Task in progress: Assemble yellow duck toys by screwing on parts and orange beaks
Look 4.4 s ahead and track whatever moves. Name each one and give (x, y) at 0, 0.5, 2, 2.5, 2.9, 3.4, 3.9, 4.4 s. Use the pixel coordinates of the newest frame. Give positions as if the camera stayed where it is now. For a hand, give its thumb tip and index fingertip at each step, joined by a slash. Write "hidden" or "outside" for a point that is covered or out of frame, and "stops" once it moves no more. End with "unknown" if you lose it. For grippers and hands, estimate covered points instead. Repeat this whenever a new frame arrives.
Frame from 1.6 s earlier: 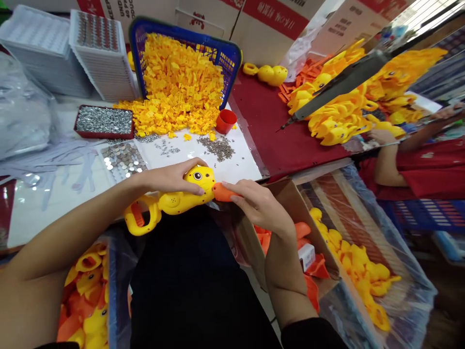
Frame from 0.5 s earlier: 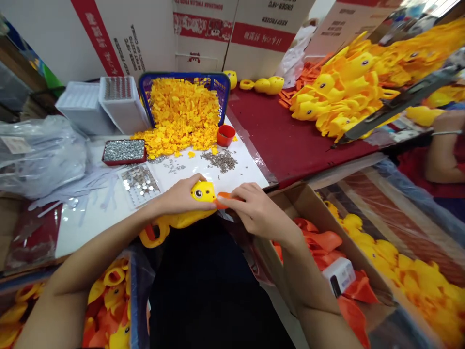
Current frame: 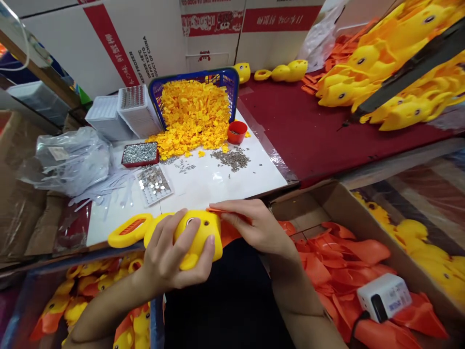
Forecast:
yellow duck toy body: (178, 238) (215, 263) (240, 191) (223, 203) (226, 213) (222, 210) (224, 216) (223, 214)
orange lower beak: (227, 225) (264, 255) (254, 158) (239, 162) (236, 164) (231, 166) (222, 175) (223, 171)
orange upper beak: hidden hidden hidden (123, 191) (223, 185) (204, 177) (209, 196) (198, 186)
left hand: (197, 238)/(211, 246) (242, 291)/(211, 256) unknown
right hand: (221, 214)/(206, 210) (294, 279)/(228, 233) (269, 159)/(235, 165) (247, 170)/(222, 175) (242, 172)/(216, 178) (236, 175)/(216, 183) (223, 189)/(208, 186) (223, 182)/(208, 184)

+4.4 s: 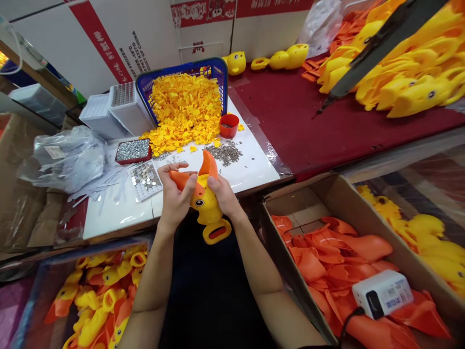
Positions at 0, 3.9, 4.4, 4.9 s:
yellow duck toy body: (209, 207) (196, 179) (192, 179) (192, 179)
orange lower beak: (209, 165) (201, 147) stops
orange upper beak: (182, 179) (232, 163) stops
gray electric screwdriver: (378, 48) hidden (337, 79) (353, 82)
left hand: (196, 177)/(180, 171) (200, 178)/(205, 167) (178, 166)/(182, 168) (165, 160)/(173, 159)

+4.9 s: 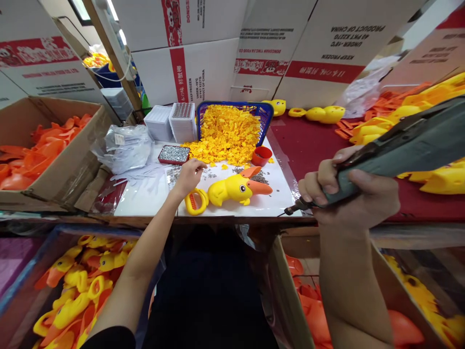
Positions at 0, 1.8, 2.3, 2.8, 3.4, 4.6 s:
orange lower beak: (251, 172) hidden hidden hidden (260, 173) (249, 171)
gray electric screwdriver: (392, 155) hidden hidden (449, 177) (349, 126) (300, 127)

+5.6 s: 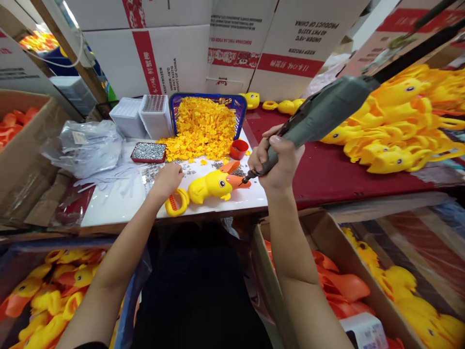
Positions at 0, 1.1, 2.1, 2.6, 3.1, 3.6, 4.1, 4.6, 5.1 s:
yellow duck toy body: (203, 188) (203, 188) (203, 188) (205, 187) (206, 189) (206, 190) (207, 190) (196, 188) (201, 201)
orange lower beak: (230, 167) (230, 167) (230, 167) (230, 165) (227, 167) (228, 170) (228, 166) (233, 172) (242, 197)
gray electric screwdriver: (316, 118) (338, 126) (328, 152) (331, 117) (275, 107) (250, 106) (290, 102) (367, 130) (371, 137)
left hand: (181, 173)/(182, 175) (222, 196)/(219, 198) (230, 202)/(233, 205) (232, 187)/(222, 164) (230, 189)/(223, 171) (229, 189)/(220, 170) (227, 196)/(220, 168) (212, 196)/(228, 181) (211, 209)/(221, 190)
right hand: (273, 130)/(269, 137) (290, 135)/(278, 144) (289, 149)/(285, 155) (281, 119)/(272, 133) (243, 113)/(241, 128) (221, 127)/(224, 133) (250, 115)/(251, 123) (312, 132)/(300, 142) (319, 137)/(300, 148)

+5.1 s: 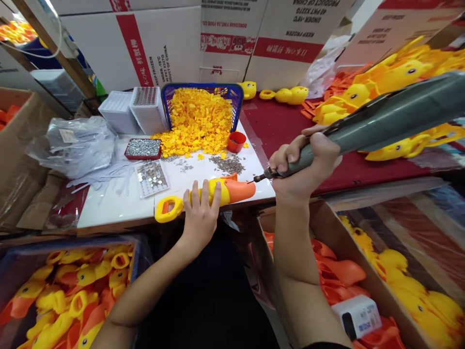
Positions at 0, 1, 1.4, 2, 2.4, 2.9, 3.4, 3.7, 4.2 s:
yellow duck toy body: (200, 197) (208, 182) stops
orange lower beak: (241, 191) (244, 179) stops
orange upper beak: (231, 179) (235, 162) stops
gray electric screwdriver: (378, 121) (368, 138) (377, 131) (369, 129) (390, 139) (396, 154) (398, 156) (410, 152) (407, 149)
left hand: (210, 205)/(219, 184) (179, 170)/(181, 166) (181, 166)/(185, 168) (187, 163)/(188, 160) (220, 197)/(215, 182) (228, 207)/(221, 192) (226, 205)/(224, 200) (226, 203)/(228, 203) (225, 202)/(227, 198)
right hand: (321, 124)/(300, 137) (318, 140)/(310, 143) (319, 135)/(301, 143) (314, 134)/(300, 139) (335, 136)/(298, 141) (358, 151)/(315, 152) (352, 148)/(315, 156) (339, 149)/(308, 156) (336, 147)/(305, 157)

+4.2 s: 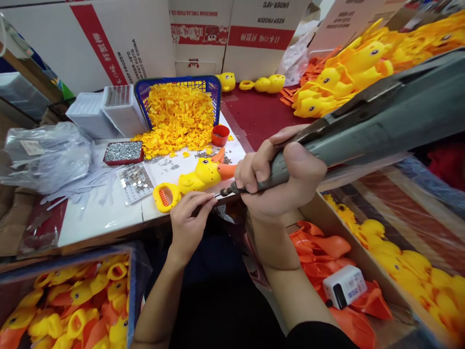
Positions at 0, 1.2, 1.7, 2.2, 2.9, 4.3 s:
yellow duck toy body: (195, 179) (201, 182) stops
gray electric screwdriver: (367, 124) (266, 84) (255, 100) (283, 86) (280, 98) (267, 107)
left hand: (212, 199)/(214, 195) (212, 162)/(215, 161) (212, 163)/(217, 163) (214, 165)/(216, 161) (217, 169)/(216, 161) (218, 173)/(218, 165)
right hand: (301, 130)/(278, 144) (225, 107)/(231, 127) (220, 121)/(226, 129) (251, 91)/(243, 110) (244, 101)/(240, 119) (222, 123)/(229, 130)

